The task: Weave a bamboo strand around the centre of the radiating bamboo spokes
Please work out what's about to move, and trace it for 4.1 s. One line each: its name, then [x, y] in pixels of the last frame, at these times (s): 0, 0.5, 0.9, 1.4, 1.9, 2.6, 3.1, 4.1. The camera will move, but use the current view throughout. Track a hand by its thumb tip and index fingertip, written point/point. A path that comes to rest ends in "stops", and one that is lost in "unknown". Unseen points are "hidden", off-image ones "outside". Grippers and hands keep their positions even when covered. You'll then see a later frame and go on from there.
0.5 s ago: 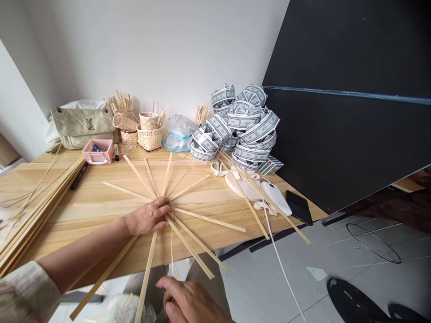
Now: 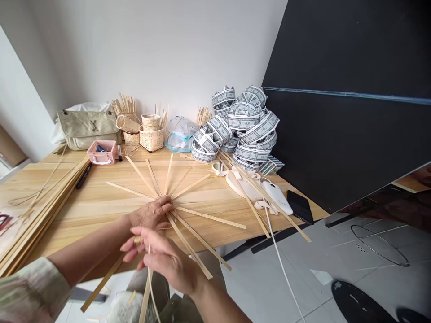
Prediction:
thin bamboo weaving strand: [150, 260] [108, 247] [167, 235] [172, 258] [185, 254] [175, 255] [183, 259] [185, 261]
left hand: [170, 222]/[176, 209] [164, 217]/[176, 209] [162, 217]/[177, 210] [163, 215]/[180, 208] [163, 210]/[174, 208] [162, 216]/[175, 208] [163, 213]/[175, 207] [165, 208]/[170, 210]
right hand: [145, 258]/[129, 232] [104, 241]/[113, 213] [188, 203]/[188, 187] [172, 212]/[171, 208] [173, 213]/[172, 207] [176, 209]/[173, 205] [174, 205]/[173, 203] [169, 212]/[169, 205]

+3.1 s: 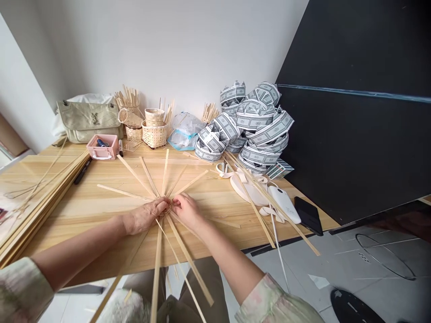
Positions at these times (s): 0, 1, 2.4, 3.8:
thin bamboo weaving strand: [181, 266] [183, 267] [175, 122] [109, 284]
left hand: [162, 215]/[175, 209] [165, 210]/[170, 212] [151, 235]/[166, 201] [143, 274]/[135, 273]
right hand: [174, 206]/[172, 204] [168, 214]/[168, 206] [161, 214]/[159, 217] [159, 221]/[158, 221]

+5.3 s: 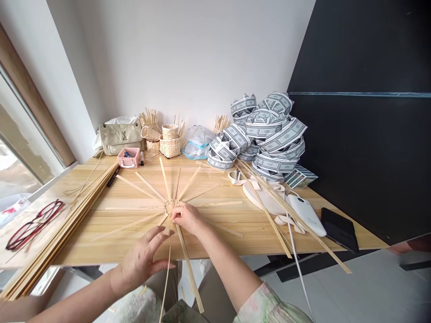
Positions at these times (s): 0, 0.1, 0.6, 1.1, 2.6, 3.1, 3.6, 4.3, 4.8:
thin bamboo weaving strand: [168, 267] [168, 269] [96, 244] [193, 254] [195, 215] [99, 225] [112, 246] [91, 255] [102, 268]
left hand: [171, 262]/[175, 235] [176, 265]/[179, 242] [146, 224]/[154, 229] [149, 207]/[161, 212] [157, 207]/[159, 213] [153, 186]/[154, 189] [172, 212]/[173, 214] [166, 209]/[166, 213] [168, 214]/[169, 218]
right hand: [174, 219]/[173, 221] [175, 219]/[173, 221] [176, 223]/[170, 216] [181, 221]/[172, 214] [179, 214]/[172, 209] [180, 215]/[172, 206] [180, 218]/[173, 198] [183, 215]/[172, 201] [177, 217]/[170, 210]

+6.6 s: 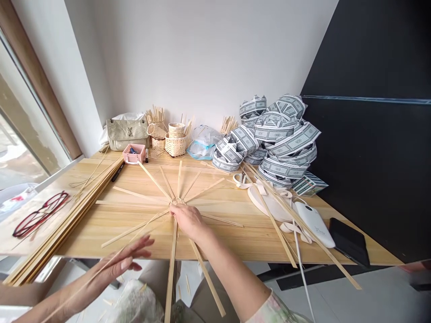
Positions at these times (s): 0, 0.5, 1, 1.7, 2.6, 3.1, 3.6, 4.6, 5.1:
radial bamboo spoke base: [177, 206] [177, 206] [178, 205] [178, 205] [179, 204] [178, 205] [177, 204] [187, 203] [182, 204]
thin bamboo weaving strand: [104, 267] [94, 239] [113, 251] [115, 211] [120, 214] [132, 206] [128, 194] [146, 209] [135, 205]
left hand: [131, 257]/[146, 235] [145, 244]/[150, 238] [142, 290]/[153, 273] [151, 240]/[151, 220] [158, 225]/[154, 222] [155, 222]/[156, 216] [147, 209]/[154, 206] [156, 211]/[154, 216] [140, 200]/[141, 205]
right hand: [176, 214]/[171, 217] [173, 217]/[171, 220] [175, 214]/[172, 216] [175, 221]/[173, 225] [172, 224]/[172, 227] [174, 225]/[173, 225] [183, 220]/[169, 213] [195, 215]/[184, 202] [192, 213]/[180, 203]

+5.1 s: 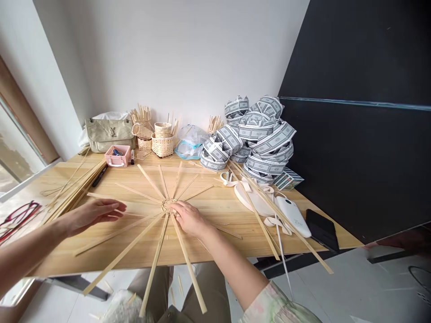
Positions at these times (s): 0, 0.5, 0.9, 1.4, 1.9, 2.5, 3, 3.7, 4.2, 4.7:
thin bamboo weaving strand: [118, 212] [102, 214] [101, 216] [117, 209] [123, 201] [122, 200] [118, 198] [155, 173] [145, 159] [84, 252]
left hand: [122, 207]/[125, 211] [148, 230]/[149, 232] [154, 214]/[155, 216] [161, 215]/[161, 219] [166, 212]/[169, 216] [167, 213]/[167, 219] [167, 212]/[168, 217] [123, 238]/[119, 241] [137, 238]/[149, 237] [150, 240]/[156, 227]
right hand: [180, 216]/[167, 206] [176, 214]/[168, 207] [177, 215]/[169, 208] [179, 215]/[171, 206] [180, 215]/[171, 205] [180, 213]/[170, 205] [173, 215]/[170, 212] [171, 213]/[168, 216] [171, 218]/[168, 220] [169, 224]/[167, 224]

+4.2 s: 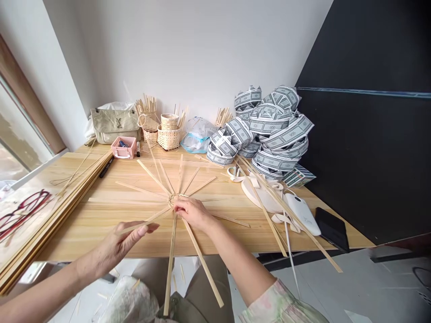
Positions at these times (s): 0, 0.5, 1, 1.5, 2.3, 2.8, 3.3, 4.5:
thin bamboo weaving strand: [151, 151] [93, 242] [120, 235] [133, 243] [118, 195] [136, 188] [145, 187] [134, 192]
left hand: [146, 230]/[156, 228] [158, 232]/[163, 219] [143, 196]/[149, 201] [148, 200]/[153, 200] [148, 212]/[151, 218] [160, 208]/[160, 214] [169, 208]/[165, 212] [168, 207]/[169, 213]
right hand: [178, 211]/[175, 213] [175, 216]/[173, 217] [181, 215]/[175, 209] [191, 211]/[179, 210] [182, 208]/[179, 210] [182, 209]/[178, 209] [183, 210]/[178, 209] [183, 205]/[179, 208]

